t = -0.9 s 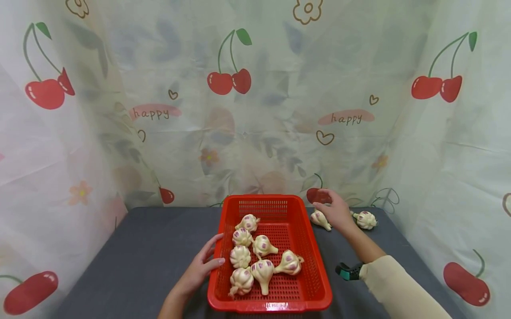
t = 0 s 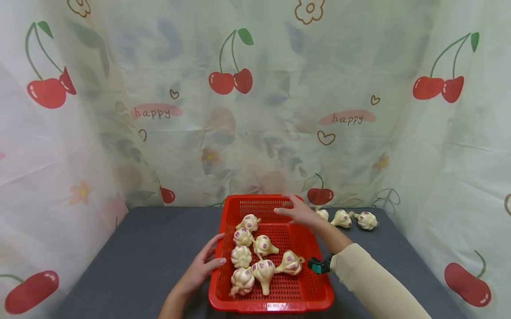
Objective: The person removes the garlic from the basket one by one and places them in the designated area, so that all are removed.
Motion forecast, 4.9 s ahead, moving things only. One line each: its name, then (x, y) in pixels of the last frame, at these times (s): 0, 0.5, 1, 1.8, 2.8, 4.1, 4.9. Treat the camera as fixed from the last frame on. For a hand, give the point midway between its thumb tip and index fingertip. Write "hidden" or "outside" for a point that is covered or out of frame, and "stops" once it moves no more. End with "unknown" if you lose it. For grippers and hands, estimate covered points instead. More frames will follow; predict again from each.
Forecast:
garlic bulb: (263, 245) (263, 245) (263, 245) (262, 245) (275, 219) (318, 209) (323, 229)
right hand: (277, 201) (264, 215) (258, 234) (259, 242) (271, 216) (314, 205) (319, 224)

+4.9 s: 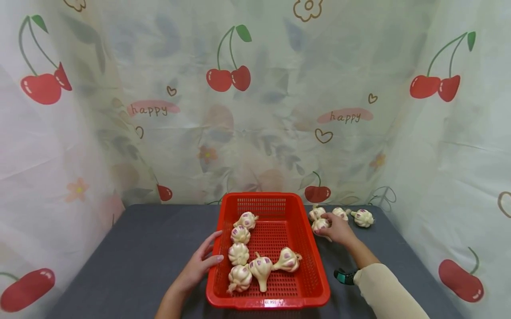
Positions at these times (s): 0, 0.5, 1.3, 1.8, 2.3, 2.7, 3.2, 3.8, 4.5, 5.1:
garlic bulb: (240, 235) (240, 235) (240, 235) (240, 235) (240, 235) (240, 235) (238, 235) (244, 240) (250, 229) (268, 213)
right hand: (316, 222) (316, 224) (311, 204) (285, 195) (257, 205) (245, 217) (240, 228) (241, 236) (246, 224) (262, 207)

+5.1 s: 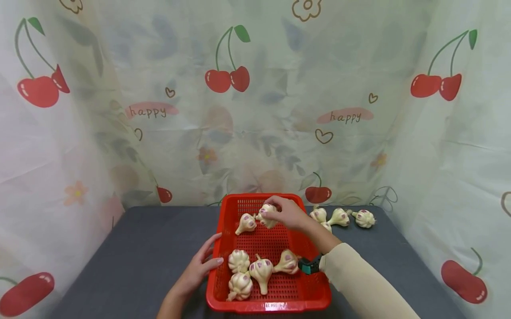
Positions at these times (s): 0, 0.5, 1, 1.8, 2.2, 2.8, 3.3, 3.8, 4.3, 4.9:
garlic bulb: (268, 214) (288, 204) (314, 203) (340, 220) (348, 231) (347, 236) stops
right hand: (262, 209) (284, 198) (310, 196) (337, 212) (343, 223) (343, 229) (342, 225) (342, 216) (331, 202) (312, 194)

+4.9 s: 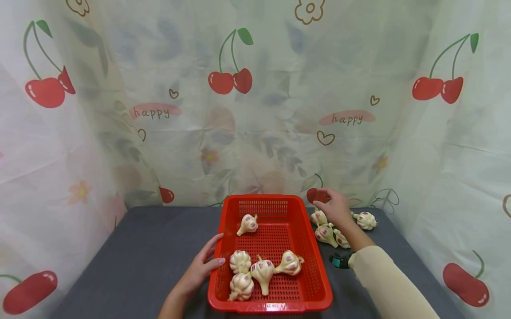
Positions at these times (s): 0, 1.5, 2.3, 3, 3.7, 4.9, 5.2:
garlic bulb: (248, 224) (248, 224) (246, 230) (252, 242) (264, 234) (307, 204) (326, 205)
right hand: (314, 195) (252, 214) (247, 226) (249, 237) (259, 228) (308, 202) (326, 202)

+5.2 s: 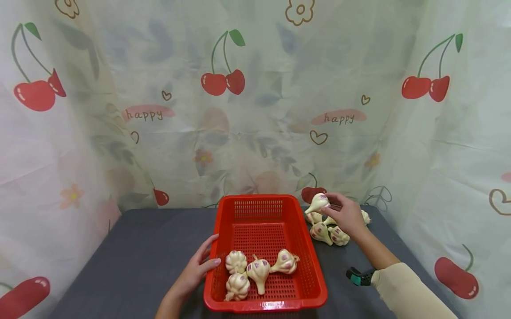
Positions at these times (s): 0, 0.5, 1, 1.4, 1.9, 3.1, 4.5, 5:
garlic bulb: (319, 203) (347, 211) (365, 221) (369, 231) (364, 233) hidden (364, 233) (364, 233)
right hand: (320, 201) (347, 207) (366, 220) (369, 227) (364, 228) (343, 210) (275, 220) (263, 245)

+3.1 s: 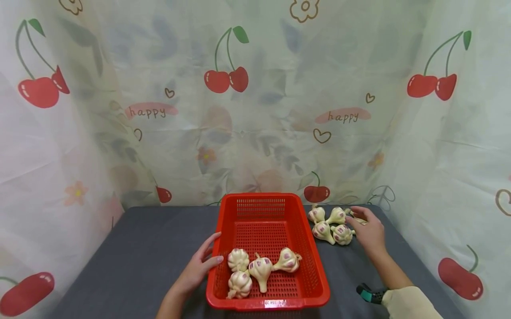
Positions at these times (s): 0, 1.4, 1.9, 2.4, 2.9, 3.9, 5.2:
garlic bulb: (287, 261) (287, 261) (287, 261) (278, 261) (275, 259) (275, 240) (306, 203)
right hand: (345, 209) (277, 219) (265, 243) (263, 248) (267, 254) (271, 236) (303, 199)

